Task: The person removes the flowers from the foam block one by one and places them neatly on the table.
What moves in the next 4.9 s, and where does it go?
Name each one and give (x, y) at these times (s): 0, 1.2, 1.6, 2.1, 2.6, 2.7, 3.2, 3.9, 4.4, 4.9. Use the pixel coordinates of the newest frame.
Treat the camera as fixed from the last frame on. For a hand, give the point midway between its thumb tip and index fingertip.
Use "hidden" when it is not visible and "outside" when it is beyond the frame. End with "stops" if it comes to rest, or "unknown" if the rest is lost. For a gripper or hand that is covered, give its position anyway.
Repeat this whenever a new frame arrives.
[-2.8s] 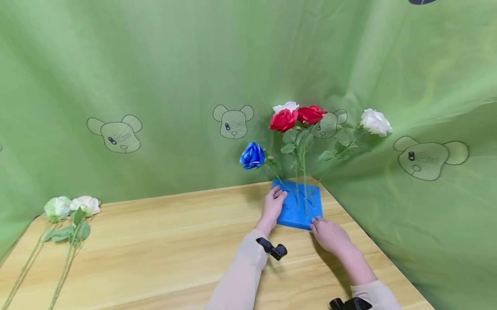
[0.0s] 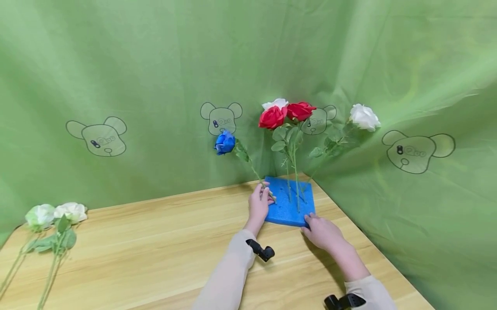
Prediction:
blue rose: (243, 158) (242, 168) (233, 173) (211, 178) (188, 185) (183, 186) (161, 191) (132, 204) (109, 215) (97, 225)
left hand: (281, 185) (269, 206) (258, 213) (235, 221) (210, 228) (205, 229) (183, 236) (155, 250) (130, 260) (118, 262)

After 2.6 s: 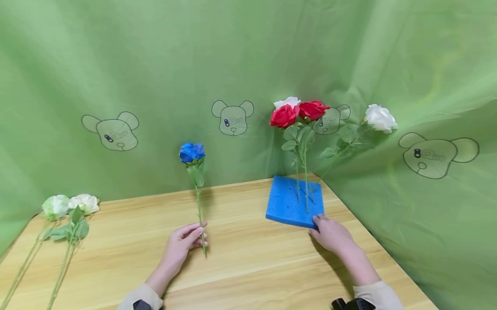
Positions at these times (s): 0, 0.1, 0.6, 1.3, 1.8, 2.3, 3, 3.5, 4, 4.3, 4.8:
blue rose: (197, 182) (192, 183) (171, 187) (143, 199) (121, 209) (109, 218) (109, 225) (106, 227) stops
left hand: (218, 225) (213, 227) (191, 232) (164, 244) (140, 253) (128, 255) (118, 252) (108, 253) (97, 253) (90, 253) (92, 247)

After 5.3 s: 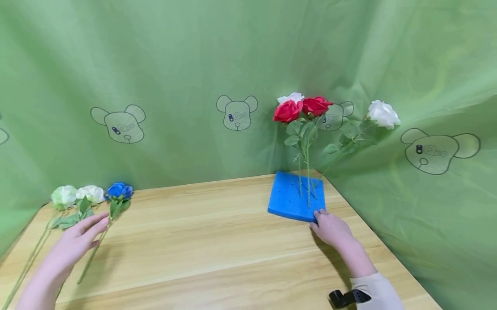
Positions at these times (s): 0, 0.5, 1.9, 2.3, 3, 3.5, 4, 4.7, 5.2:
left hand: (124, 215) (165, 191) (258, 161) (266, 163) (303, 181) (319, 189) (320, 189) stops

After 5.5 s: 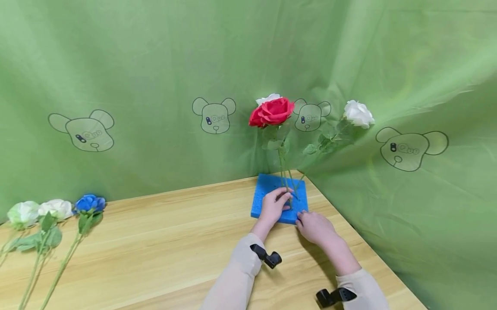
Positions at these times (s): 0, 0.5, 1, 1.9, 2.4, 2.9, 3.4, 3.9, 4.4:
wide red rose with long stem: (280, 150) (269, 144) (266, 145) (231, 157) (206, 170) (176, 182) (146, 194) (123, 210) (113, 223)
left hand: (303, 191) (294, 188) (286, 192) (258, 208) (234, 219) (207, 229) (179, 241) (156, 257) (140, 267)

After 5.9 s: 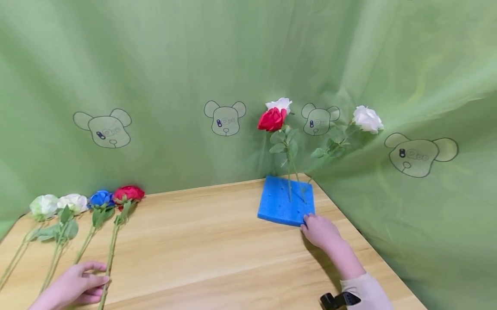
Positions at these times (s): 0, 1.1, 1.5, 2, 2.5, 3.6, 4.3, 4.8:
left hand: (124, 272) (150, 221) (182, 203) (234, 193) (264, 185) (300, 190) (311, 193) (316, 192)

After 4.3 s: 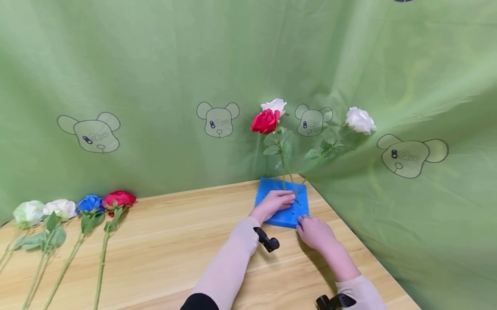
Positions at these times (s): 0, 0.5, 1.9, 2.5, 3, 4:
red rose with leafy stem: (281, 153) (286, 153) (270, 155) (257, 153) (259, 146) (251, 154)
left hand: (305, 194) (310, 193) (307, 193) (303, 194) (296, 197) (276, 210)

